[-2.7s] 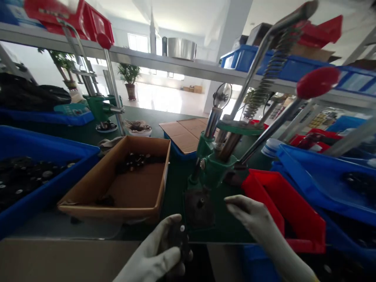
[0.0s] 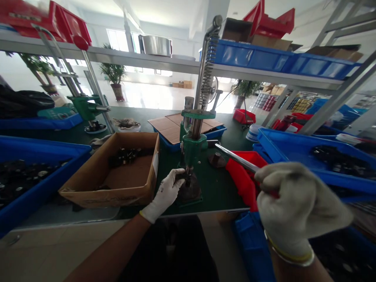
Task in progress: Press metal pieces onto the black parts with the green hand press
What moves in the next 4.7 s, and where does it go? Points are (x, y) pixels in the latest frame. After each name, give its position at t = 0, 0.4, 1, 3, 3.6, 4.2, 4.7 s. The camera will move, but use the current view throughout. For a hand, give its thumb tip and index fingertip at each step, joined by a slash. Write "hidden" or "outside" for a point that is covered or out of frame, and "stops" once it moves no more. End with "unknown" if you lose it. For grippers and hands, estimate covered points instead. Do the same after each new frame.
press lever with red knob: (247, 164) (229, 180) (260, 157) (234, 99) stops
black round plastic part: hidden hidden hidden (114, 184) (120, 169) (168, 232) (166, 227)
left hand: (181, 180)/(184, 173) (182, 181)/(183, 174) (185, 181)/(183, 174) (106, 194)/(122, 185) (122, 170)/(127, 170) (167, 232)/(169, 221) (164, 227)/(166, 215)
right hand: (276, 179)/(262, 197) (233, 213)/(229, 225) (263, 168)/(281, 144) unknown

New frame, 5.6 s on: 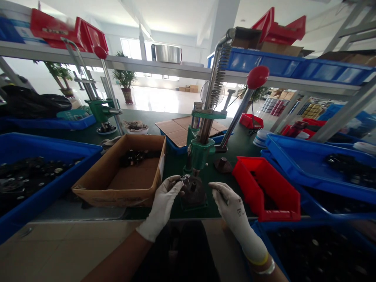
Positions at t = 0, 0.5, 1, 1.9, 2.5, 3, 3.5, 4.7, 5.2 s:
press lever with red knob: (244, 103) (244, 103) (244, 103) (236, 157) (232, 190) (258, 121) (243, 105) stops
black round plastic part: (184, 183) (188, 178) (187, 180) (187, 182) (186, 184) (185, 183) (191, 194) hidden hidden
left hand: (185, 181)/(180, 178) (190, 179)/(187, 175) (187, 182)/(189, 177) (187, 183)/(189, 178) (187, 184)/(189, 178) (189, 184)/(188, 177) (184, 200)/(183, 194) (20, 165)/(4, 166) (126, 160)/(125, 159)
right hand: (213, 190)/(208, 186) (225, 192)/(218, 187) unknown

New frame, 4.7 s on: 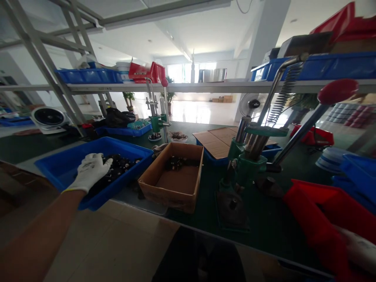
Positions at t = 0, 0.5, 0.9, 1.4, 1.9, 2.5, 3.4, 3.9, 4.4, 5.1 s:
press lever with red knob: (308, 125) (308, 125) (308, 125) (308, 125) (308, 125) (308, 125) (312, 122) (306, 171) (300, 221) (357, 226)
black round plastic part: hidden hidden (173, 153) (218, 235) (220, 199) (226, 190) (229, 193) (228, 194) (227, 197) (229, 198)
left hand: (114, 158)/(107, 158) (171, 164)/(170, 163) (175, 156)/(174, 155) (226, 238)/(220, 221) (224, 203)/(218, 189) (229, 194)/(226, 184) (227, 197)/(230, 187) (227, 197)/(229, 188) (227, 200)/(228, 190) (228, 200)/(228, 190)

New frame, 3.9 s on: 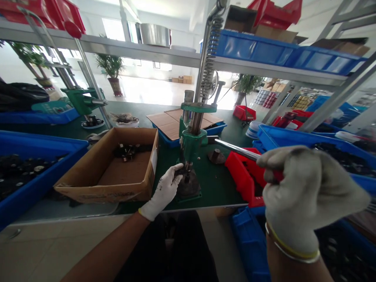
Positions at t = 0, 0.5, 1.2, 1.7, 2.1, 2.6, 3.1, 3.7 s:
press lever with red knob: (231, 141) (227, 178) (252, 173) (236, 93) stops
black round plastic part: (182, 172) (181, 175) (182, 175) (178, 182) (163, 221) (157, 238) (149, 260) (154, 246)
left hand: (180, 175)/(183, 166) (181, 177)/(182, 168) (181, 178)/(182, 169) (174, 186)/(170, 179) (154, 232)/(160, 218) (135, 253)/(137, 230) (132, 265)/(133, 241) (139, 260)/(142, 245)

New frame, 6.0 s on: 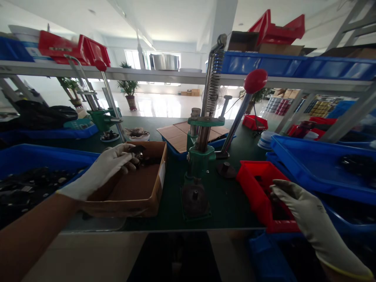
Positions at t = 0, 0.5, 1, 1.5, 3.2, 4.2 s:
press lever with red knob: (243, 108) (243, 108) (243, 108) (243, 108) (249, 195) (270, 173)
black round plastic part: (137, 154) (174, 226) (176, 219) (187, 188) stops
left hand: (136, 156)/(137, 151) (172, 228)/(174, 218) (179, 220)/(178, 209) (191, 190)/(188, 181) stops

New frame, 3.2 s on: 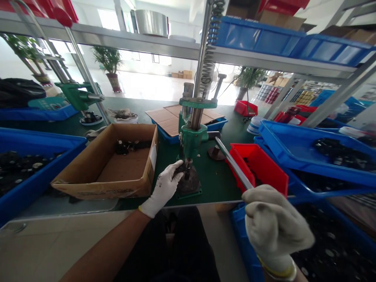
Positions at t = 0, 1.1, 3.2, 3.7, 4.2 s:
press lever with red knob: (238, 171) (258, 147) (239, 85) stops
left hand: (181, 173)/(182, 162) (183, 173)/(181, 162) (16, 153)/(13, 153) (120, 152)/(123, 150) (124, 168)/(128, 160)
right hand: (249, 199)/(246, 217) (293, 125)/(300, 96) unknown

